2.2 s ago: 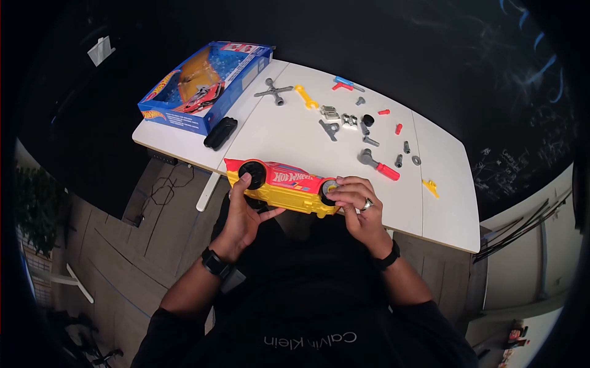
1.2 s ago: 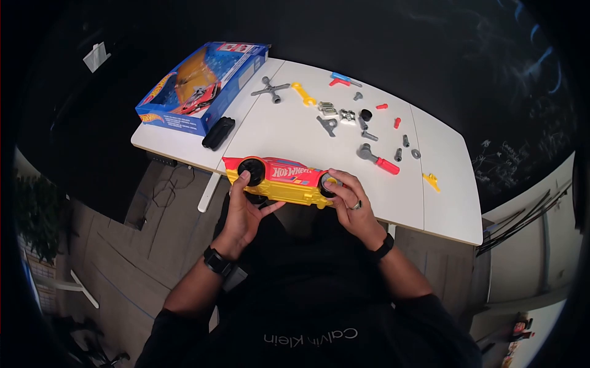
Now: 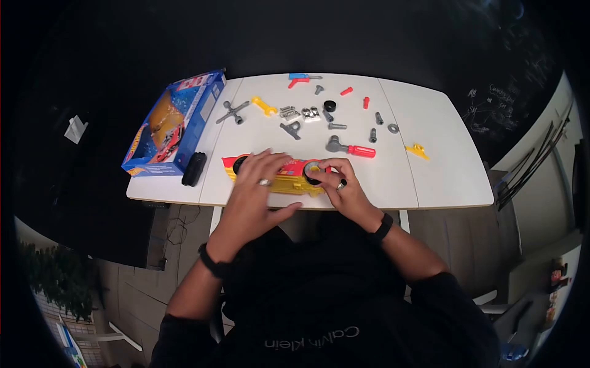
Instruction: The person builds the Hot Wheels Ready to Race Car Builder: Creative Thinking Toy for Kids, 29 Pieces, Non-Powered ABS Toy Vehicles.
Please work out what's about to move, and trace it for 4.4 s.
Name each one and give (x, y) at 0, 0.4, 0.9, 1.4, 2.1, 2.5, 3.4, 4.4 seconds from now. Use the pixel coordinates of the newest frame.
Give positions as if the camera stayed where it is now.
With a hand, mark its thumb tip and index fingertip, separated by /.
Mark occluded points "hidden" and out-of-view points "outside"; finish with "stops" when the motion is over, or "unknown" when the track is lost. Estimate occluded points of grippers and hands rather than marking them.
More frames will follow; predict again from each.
grey bolt: (337, 126) (337, 126) (334, 126) (321, 159) (317, 169) stops
left hand: (295, 197)/(282, 149) (318, 188)/(313, 155) (319, 185)/(318, 156) (316, 185)/(309, 156) (316, 185)/(304, 162) (317, 185)/(303, 161) (316, 184)/(303, 164) (316, 197)/(306, 162)
right hand: (322, 181)/(308, 172) (326, 186)/(313, 173) (335, 127)/(334, 121) (329, 160)/(320, 148) (308, 177)/(318, 163) (316, 168)/(332, 163) (329, 168)/(319, 167) (321, 172)/(321, 166)

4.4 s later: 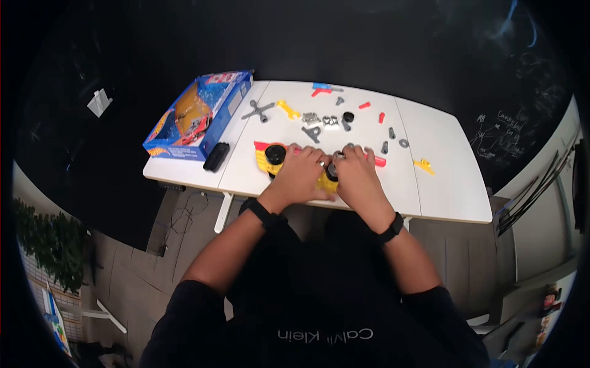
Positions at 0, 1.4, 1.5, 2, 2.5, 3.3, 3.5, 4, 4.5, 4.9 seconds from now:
red and yellow toy car: (301, 167) (317, 169) (316, 170) (322, 174) (320, 172) (323, 174) (322, 175) (315, 173) stops
grey washer: (404, 143) (404, 143) (404, 143) (404, 143) (404, 143) (404, 143) (402, 141) (295, 146) (279, 162) (281, 163)
black toy wheel: (348, 117) (348, 117) (348, 117) (349, 116) (287, 153) (285, 166) stops
left hand: (331, 192)/(326, 160) (305, 182)/(290, 156) (304, 181)/(290, 156) (303, 185)/(290, 160) (303, 185)/(293, 158) (273, 159)/(290, 157) (275, 160)/(289, 159) (290, 174)/(291, 157) (292, 176)/(290, 163) (295, 175)/(291, 162)
right hand: (339, 170)/(339, 164) (342, 182)/(342, 150) (346, 180)/(343, 149) (350, 122)/(343, 113) (290, 160)/(282, 143) (407, 130)/(409, 121) (404, 144)/(405, 136) (308, 153)/(294, 138) (284, 168)/(287, 157) (274, 165)/(292, 165)

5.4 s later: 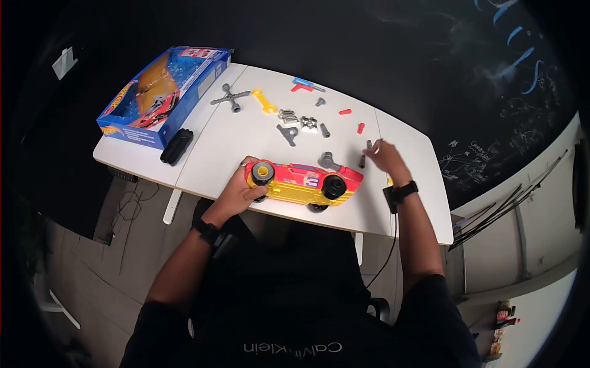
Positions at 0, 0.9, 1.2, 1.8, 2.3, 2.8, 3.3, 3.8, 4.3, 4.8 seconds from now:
red and yellow toy car: (301, 184) (296, 184) (293, 184) (292, 188) (292, 188) (302, 179) (303, 181) (291, 177) (273, 122) (265, 197)
grey washer: (263, 171) (263, 171) (263, 171) (263, 171) (263, 171) (263, 171) (262, 165) (261, 160) stops
black toy wheel: (262, 173) (262, 173) (262, 173) (262, 173) (262, 173) (262, 173) (260, 167) (259, 162) (249, 153) (237, 141)
grey bolt: (362, 160) (273, 157) (263, 167) (261, 171) (262, 170) (261, 164) (260, 160) stops
left hand: (269, 186)/(266, 163) (266, 186)/(265, 163) (266, 182)/(263, 164) (268, 184)/(263, 164) (277, 187)/(267, 166) (276, 186)/(270, 163) (273, 186)/(270, 159) (258, 168)/(258, 156) (210, 134)/(236, 134) (195, 158)/(211, 161)
right hand: (362, 148)/(373, 146) (294, 152)/(279, 143) (274, 164)/(271, 164) (262, 163)/(281, 158) (275, 166)/(266, 163) (273, 175)/(269, 171) (269, 176)/(269, 169) (318, 185)/(333, 175) (349, 197)/(352, 180) (311, 221)/(308, 210)

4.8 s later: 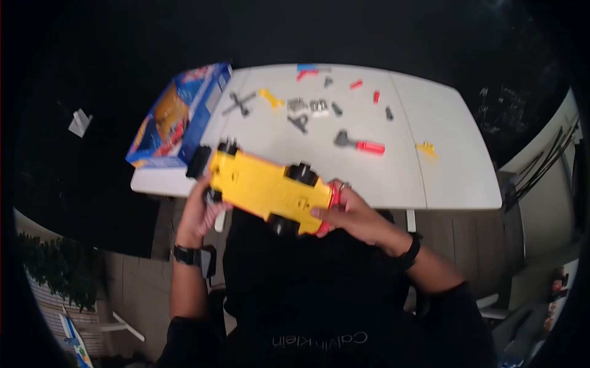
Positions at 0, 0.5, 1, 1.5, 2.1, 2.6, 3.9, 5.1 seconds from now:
red and yellow toy car: (272, 190) (264, 214) (278, 218) (283, 233) (277, 233) (282, 235) (274, 223) (275, 240)
black toy wheel: (228, 147) (259, 159) (289, 179) (289, 201) (276, 206) (295, 206) (279, 182) hidden
grey bolt: (264, 153) (261, 153) (300, 177) (315, 193) (311, 196) hidden (299, 188) hidden
yellow plastic bumper piece: (426, 149) (426, 149) (433, 142) (340, 139) (270, 178) (273, 184) (270, 182) (261, 183)
short grey screw: (328, 82) (328, 82) (328, 82) (328, 82) (328, 82) (328, 82) (331, 81) (264, 195)
left hand: (205, 170)/(223, 168) (233, 172)/(259, 168) (262, 184)/(271, 181) (272, 195)/(279, 186) (268, 196)/(273, 184) (270, 194)/(273, 183) (258, 183)/(259, 182) (255, 190)/(258, 185)
right hand: (312, 207)/(315, 195) (412, 152)/(410, 148) (428, 136)/(430, 140) (322, 156)/(319, 133) (272, 188)/(272, 174) (274, 188)/(273, 178) (329, 79)/(330, 74) (265, 201)/(268, 192)

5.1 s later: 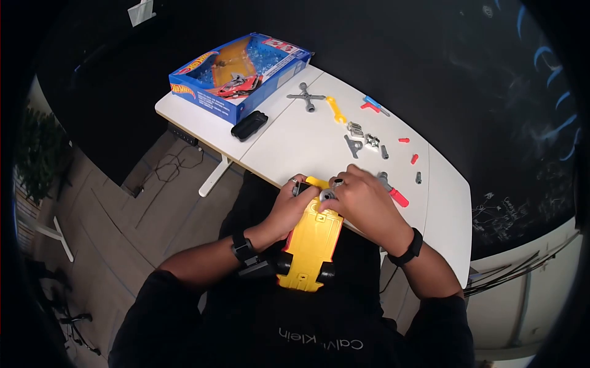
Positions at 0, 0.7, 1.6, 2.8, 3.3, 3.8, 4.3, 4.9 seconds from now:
red and yellow toy car: (311, 239) (313, 237) (316, 239) (318, 241) (316, 209) (348, 201) (353, 186) (344, 181)
grey washer: hidden hidden hidden hidden (340, 177) (341, 202) hidden hidden
black toy wheel: hidden hidden hidden hidden (319, 175) (318, 199) (293, 180) (293, 180)
grey bolt: hidden hidden hidden hidden (344, 177) (343, 205) hidden hidden
yellow plastic bumper piece: (317, 182) (317, 182) (328, 188) (329, 191) (309, 156) (313, 171) hidden hidden
short grey screw: (328, 196) (328, 198) (330, 200) (329, 202) (300, 175) hidden hidden hidden
left hand: (317, 186)/(318, 182) (316, 183)/(319, 185) (322, 185)/(323, 188) (324, 194)/(321, 191) (305, 170)/(303, 161) (314, 177)/(312, 141) (327, 168)/(319, 154) (315, 165)/(310, 148)
right hand: (330, 202)/(335, 195) (328, 209)/(328, 196) (335, 209)/(334, 201) (340, 213)/(335, 211) (335, 229)/(352, 195) (355, 242)/(378, 201) (357, 208)/(371, 177) (346, 201)/(357, 175)

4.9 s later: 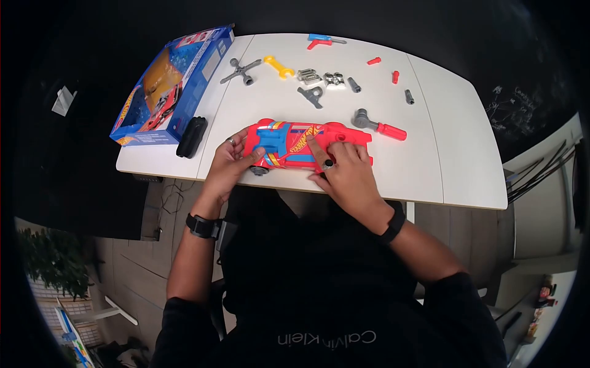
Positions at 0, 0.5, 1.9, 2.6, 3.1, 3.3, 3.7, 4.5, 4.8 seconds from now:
chrome engine piece: (334, 81) (334, 78) (335, 145) stops
grey bolt: (354, 85) (354, 85) (354, 85) (354, 82) (362, 83) (352, 83) (344, 130) (340, 137) (344, 139)
left hand: (264, 146)/(257, 127) (257, 149)/(244, 128) (276, 170)/(255, 129) (279, 171)/(253, 125) (278, 172)/(246, 124) (290, 179)/(283, 134) (319, 184)/(328, 153) stops
right hand: (318, 170)/(314, 135) (345, 80)/(326, 62) (340, 141)/(346, 133) (355, 86)/(362, 80) (365, 87)/(364, 80) (362, 83)/(360, 75) (354, 124)/(343, 121) (347, 130)/(364, 130) (366, 132)/(364, 128)

